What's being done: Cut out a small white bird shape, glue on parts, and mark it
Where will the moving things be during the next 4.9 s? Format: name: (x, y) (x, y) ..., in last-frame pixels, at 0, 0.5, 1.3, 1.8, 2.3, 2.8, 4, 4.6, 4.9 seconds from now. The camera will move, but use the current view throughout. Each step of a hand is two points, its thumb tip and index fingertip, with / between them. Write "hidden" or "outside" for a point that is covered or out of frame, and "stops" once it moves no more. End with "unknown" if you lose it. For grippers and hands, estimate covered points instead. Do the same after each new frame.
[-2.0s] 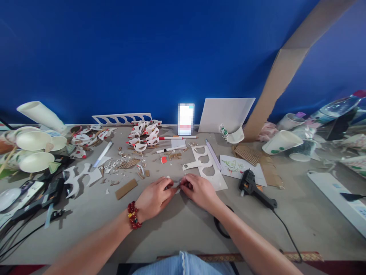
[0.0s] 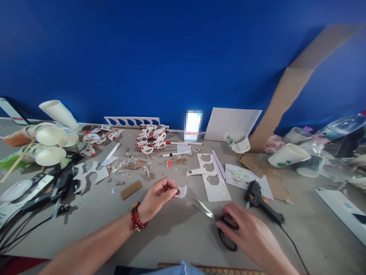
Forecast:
black-handled scissors: (217, 222) (225, 223) (199, 196) (201, 197) (201, 196) (202, 195) (209, 199) hidden hidden
tiny cardboard piece: (177, 190) (177, 188) (185, 177) (187, 177) (187, 178) (187, 177) (186, 185) (180, 192) (180, 192)
left hand: (177, 190)/(176, 192) (176, 188)/(174, 191) (188, 177)/(181, 181) (187, 177)/(181, 180) (188, 178)/(182, 181) (188, 178)/(184, 180) (185, 183)/(187, 188) (174, 197)/(180, 194) (175, 204)/(182, 201)
right hand: (218, 220)/(223, 219) (237, 235)/(237, 234) (202, 209)/(204, 203) (201, 207)/(204, 203) (201, 206)/(206, 204) (199, 205)/(209, 203) (208, 199)/(208, 198) (190, 190)/(191, 195) (189, 190)/(187, 193)

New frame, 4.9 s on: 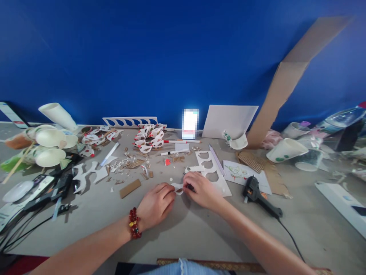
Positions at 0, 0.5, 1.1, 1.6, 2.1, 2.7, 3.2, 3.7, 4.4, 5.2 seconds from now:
tiny cardboard piece: (178, 189) (180, 189) (180, 189) (179, 189) (178, 189) (172, 187) (167, 186) (174, 194) (179, 203) (178, 202)
left hand: (173, 201)/(180, 198) (173, 201)/(181, 194) (172, 202)/(179, 195) (172, 201)/(179, 195) (172, 202)/(179, 195) (172, 200)/(177, 192) (166, 189)/(170, 188) (173, 192)/(171, 201) (178, 203)/(174, 207) (176, 201)/(175, 204)
right hand: (187, 187)/(186, 190) (188, 184)/(186, 186) (187, 184)/(186, 186) (186, 184)/(184, 187) (184, 188)/(184, 188) (178, 157)/(175, 158) (175, 156)/(173, 156) (180, 198)/(177, 202) (183, 202)/(185, 206) (181, 204)/(184, 210)

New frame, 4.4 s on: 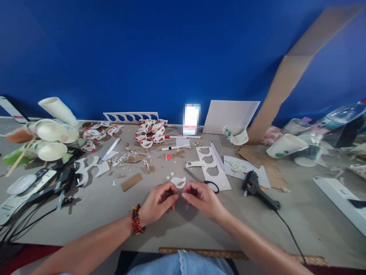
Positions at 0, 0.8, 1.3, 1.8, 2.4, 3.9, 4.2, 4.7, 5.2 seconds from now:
black-handled scissors: (204, 183) (204, 183) (204, 183) (204, 183) (203, 183) (179, 195) (181, 194) (182, 194) (185, 191)
tiny cardboard piece: (180, 196) (180, 195) (181, 193) (182, 194) (178, 190) (172, 184) stops
left hand: (180, 196)/(176, 199) (178, 193)/(176, 197) (180, 198)/(177, 198) (181, 196)/(178, 196) (178, 188)/(176, 192) (173, 183)/(170, 185) stops
right hand: (184, 195)/(186, 199) (182, 197)/(185, 203) (185, 195)/(184, 194) (186, 196)/(187, 199) (206, 188)/(208, 188) (184, 213)/(195, 208) (185, 210)/(194, 208) (186, 211)/(197, 207) (188, 202)/(200, 203)

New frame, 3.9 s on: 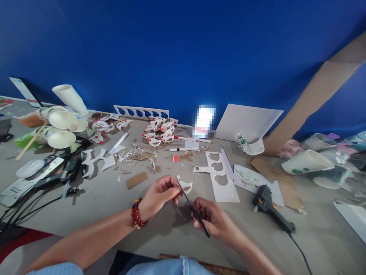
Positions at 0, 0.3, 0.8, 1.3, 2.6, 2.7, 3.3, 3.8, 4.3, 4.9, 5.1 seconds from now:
black-handled scissors: (193, 209) (194, 207) (195, 206) (197, 202) (223, 195) (225, 197) (266, 199) stops
tiny cardboard piece: (180, 189) (181, 189) (181, 189) (181, 189) (179, 190) (180, 189) (182, 194) (184, 191) (184, 185) (192, 170) (189, 166)
left hand: (181, 189)/(177, 191) (182, 188)/(178, 191) (182, 188)/(179, 191) (181, 188)/(178, 190) (180, 191)/(178, 198) (180, 190)/(178, 198) (184, 193)/(181, 201) (181, 195)/(181, 199) (179, 189)/(183, 189) (187, 173)/(186, 174) (186, 172)/(186, 173)
right hand: (191, 223)/(201, 217) (191, 219)/(200, 217) (191, 220)/(203, 217) (194, 211)/(206, 213) (230, 200)/(232, 199) (230, 201)/(232, 200) (195, 204)/(197, 203) (200, 196)/(198, 198) (193, 187)/(190, 188) (201, 171)/(198, 173) (198, 168)/(195, 171)

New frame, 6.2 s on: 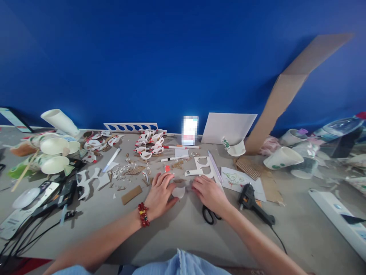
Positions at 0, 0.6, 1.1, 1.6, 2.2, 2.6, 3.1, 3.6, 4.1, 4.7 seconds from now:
left hand: (177, 197)/(177, 187) (172, 195)/(172, 188) (168, 190)/(171, 187) (170, 187)/(172, 190) (168, 188)/(169, 186) (174, 194)/(176, 188) (171, 190)/(173, 191) (165, 183)/(167, 184) (169, 185)/(170, 186) (168, 183)/(169, 186)
right hand: (196, 188)/(194, 191) (180, 199)/(178, 190) (180, 198)/(178, 191) (181, 198)/(179, 191) (181, 198)/(178, 191) (182, 198)/(179, 190) (210, 180)/(207, 178) (212, 186)/(208, 184) (258, 198)/(258, 193) (257, 209)/(258, 201)

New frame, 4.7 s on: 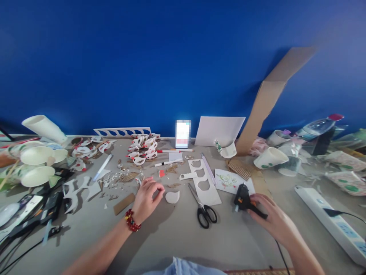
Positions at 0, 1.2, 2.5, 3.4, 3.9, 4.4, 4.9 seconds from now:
black hot glue gun: (247, 202) (184, 187) (181, 195) (182, 196) (181, 196) (182, 195) (180, 198)
tiny cardboard piece: (164, 189) (170, 199) (159, 188) (160, 189) (159, 188) (160, 188) (161, 191)
left hand: (162, 189)/(163, 192) (165, 204)/(171, 202) (157, 190)/(160, 186) (158, 191)/(161, 187) (158, 190)/(160, 187) (158, 190)/(160, 187) (161, 193)/(163, 190)
right hand: (250, 209)/(251, 201) (172, 198)/(174, 194) (173, 202)/(177, 209) (172, 203)/(177, 211) (172, 202)/(176, 209) (174, 202)/(177, 208) (174, 206)/(173, 205)

